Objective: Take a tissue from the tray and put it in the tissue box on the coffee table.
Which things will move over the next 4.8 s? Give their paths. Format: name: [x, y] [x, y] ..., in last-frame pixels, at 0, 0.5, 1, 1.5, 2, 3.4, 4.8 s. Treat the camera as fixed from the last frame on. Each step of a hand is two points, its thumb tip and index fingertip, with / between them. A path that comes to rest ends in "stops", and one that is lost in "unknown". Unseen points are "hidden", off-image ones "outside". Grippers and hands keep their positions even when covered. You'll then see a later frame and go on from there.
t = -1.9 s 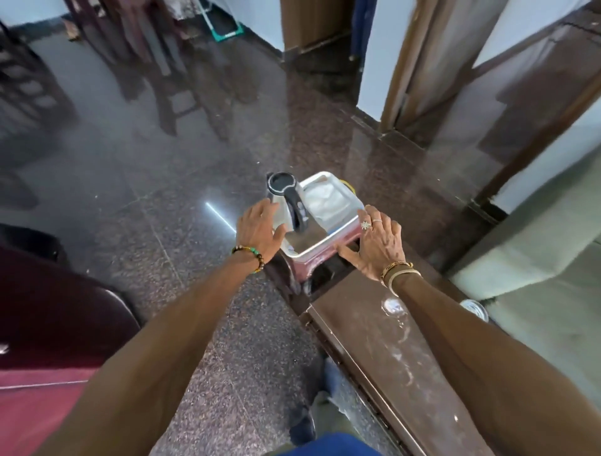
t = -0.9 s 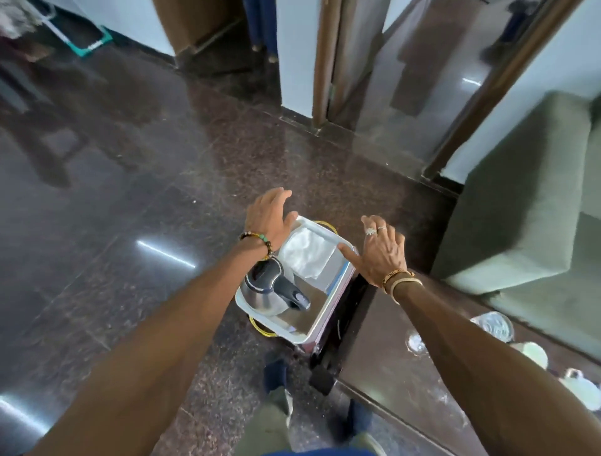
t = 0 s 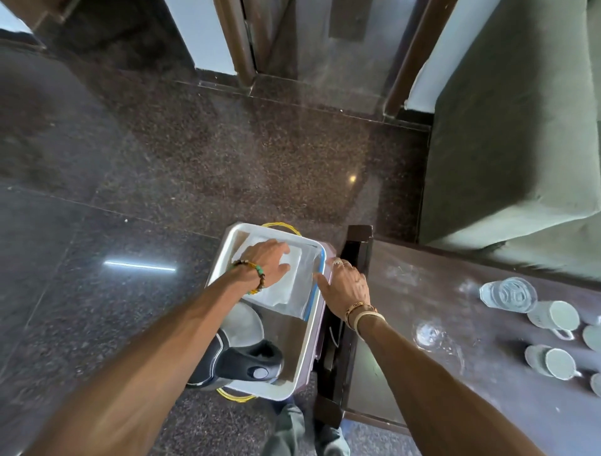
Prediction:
clear zip bag with blue seal: [286, 280] [288, 281] [274, 282] [270, 235] [278, 248] [316, 269] [314, 273]
white paper tissues: [278, 281] [278, 281] [267, 281] [273, 231] [279, 252] [313, 276] [299, 271]
left hand: [288, 263]/[286, 248] [294, 250]/[310, 238] [274, 249]/[285, 248] [251, 196]/[249, 201] [294, 262]/[293, 241] [301, 249]/[301, 259] [267, 247]/[270, 249]
right hand: [318, 269]/[329, 263] [313, 266]/[315, 273] [299, 273]/[313, 254] [275, 243]/[266, 240] [301, 235]/[286, 226] [332, 286]/[319, 279] [312, 279]/[305, 256]

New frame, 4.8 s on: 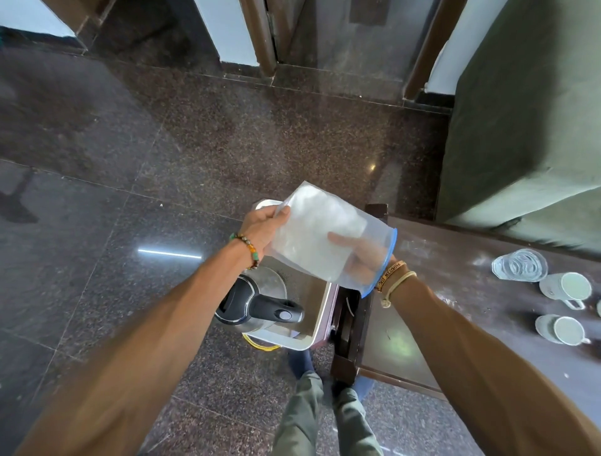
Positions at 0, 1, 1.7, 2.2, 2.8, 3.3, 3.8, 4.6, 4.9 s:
clear zip bag with blue seal: [331, 237] [297, 233] [296, 256] [296, 256] [296, 256] [296, 256] [296, 256] hidden hidden
white paper tissues: [317, 231] [380, 236] [311, 227] [352, 213] outside outside outside outside outside
left hand: [290, 213]/[293, 215] [264, 215]/[263, 214] [294, 209]/[293, 225] [336, 196]/[332, 203] outside outside outside outside outside
right hand: [329, 238]/[323, 221] [374, 254]/[375, 244] [315, 235]/[317, 228] [364, 197]/[366, 206] outside outside unknown

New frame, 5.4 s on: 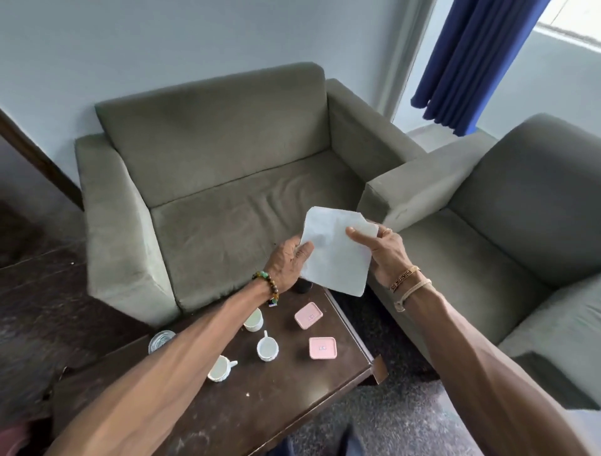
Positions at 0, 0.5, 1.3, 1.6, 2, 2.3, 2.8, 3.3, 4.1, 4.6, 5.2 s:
white paper tissues: [337, 250] [307, 231] [311, 242] [312, 244] [312, 263] [304, 252] [307, 262] [304, 263] [304, 265] [308, 256] [324, 231]
left hand: [312, 243]/[315, 249] [309, 255]/[314, 241] [298, 265]/[295, 267] [292, 262]/[292, 265] [303, 282]/[300, 288] [298, 270]/[296, 275] [299, 276]/[296, 275] [303, 273]/[297, 275] [294, 265]/[294, 268] [293, 258]/[291, 254] [301, 223]/[299, 223]
right hand: [346, 236]/[350, 229] [317, 239]/[316, 242] [326, 242]/[323, 249] [322, 258]/[333, 262] [322, 276]/[330, 282] [311, 260]/[319, 266] [309, 269]/[316, 272] [309, 267]/[318, 275] [306, 270]/[314, 277] [311, 259]/[316, 262] [311, 218]/[321, 216]

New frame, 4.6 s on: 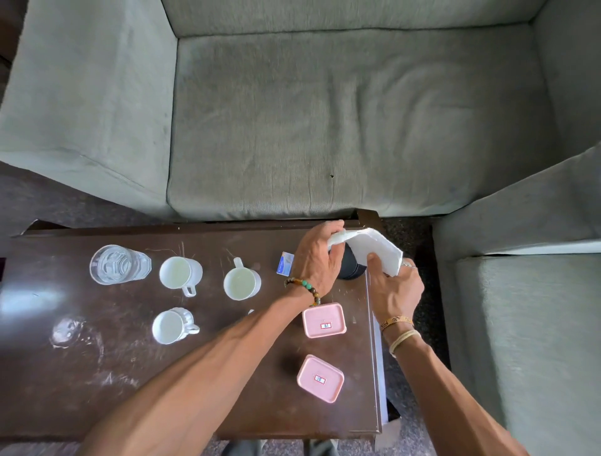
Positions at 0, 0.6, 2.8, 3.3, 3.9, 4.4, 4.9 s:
white paper tissues: [369, 246] [438, 271] [390, 347] [380, 319] [369, 290] [358, 243] [357, 243]
left hand: [339, 237]/[341, 227] [386, 213]/[383, 204] [392, 336]/[340, 328] [374, 312]/[332, 308] [347, 269]/[335, 277] [323, 273]/[311, 262] [342, 249]/[328, 241]
right hand: [372, 253]/[379, 265] [428, 222]/[462, 226] [383, 253]/[456, 292] [505, 254]/[383, 254] [369, 299]/[368, 273] [367, 272]/[374, 277] [373, 263]/[390, 287]

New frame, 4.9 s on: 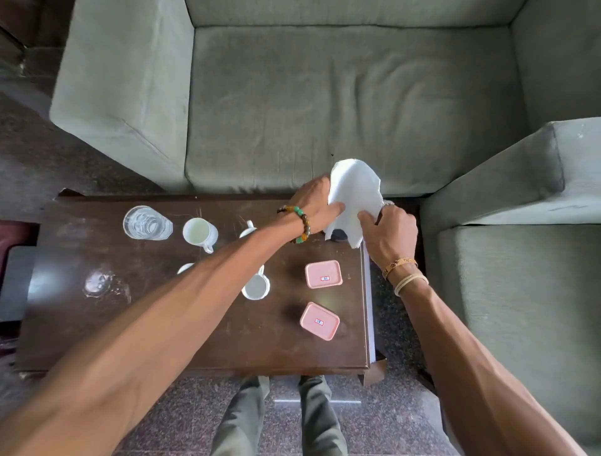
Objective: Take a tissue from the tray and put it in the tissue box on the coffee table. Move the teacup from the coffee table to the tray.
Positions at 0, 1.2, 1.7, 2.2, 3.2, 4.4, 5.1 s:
white paper tissues: [354, 197] [353, 208] [351, 212] [350, 214] [346, 218] stops
left hand: [342, 201]/[331, 194] [339, 209]/[329, 209] [336, 211]/[328, 212] [339, 212]/[331, 210] [302, 248]/[297, 214] outside outside
right hand: [366, 213]/[379, 227] [359, 215]/[365, 229] [356, 219]/[363, 231] [355, 219]/[360, 227] [360, 253]/[400, 230] outside outside

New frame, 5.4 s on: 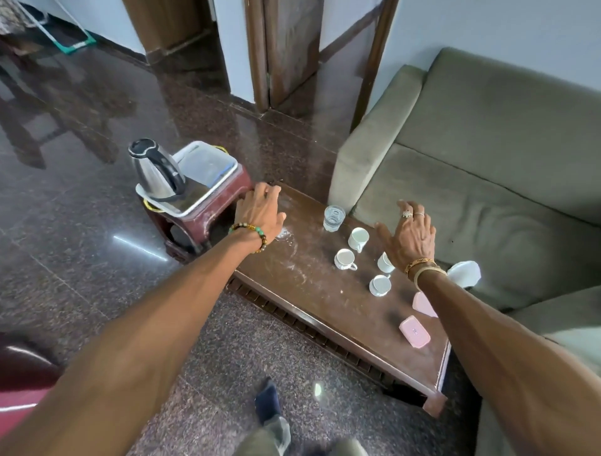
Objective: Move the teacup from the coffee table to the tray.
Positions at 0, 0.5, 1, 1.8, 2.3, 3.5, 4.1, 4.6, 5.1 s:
white teacup: [345, 259] [345, 259] [345, 259] [347, 262] [332, 225] [189, 140] [189, 109] [189, 137] [201, 146]
left hand: [282, 214]/[275, 192] [327, 218]/[325, 199] [336, 240]/[335, 225] [336, 267]/[348, 253] [331, 239]/[333, 221] [192, 150]/[188, 138] [190, 120]/[187, 107] [188, 144]/[194, 133] [196, 154]/[199, 144]
right hand: [378, 224]/[399, 206] [385, 227]/[404, 217] [364, 247]/[380, 240] [342, 261]/[350, 264] [332, 221]/[335, 225] [185, 137]/[192, 138] [186, 106]/[193, 108] [184, 134]/[191, 139] [192, 139]/[204, 145]

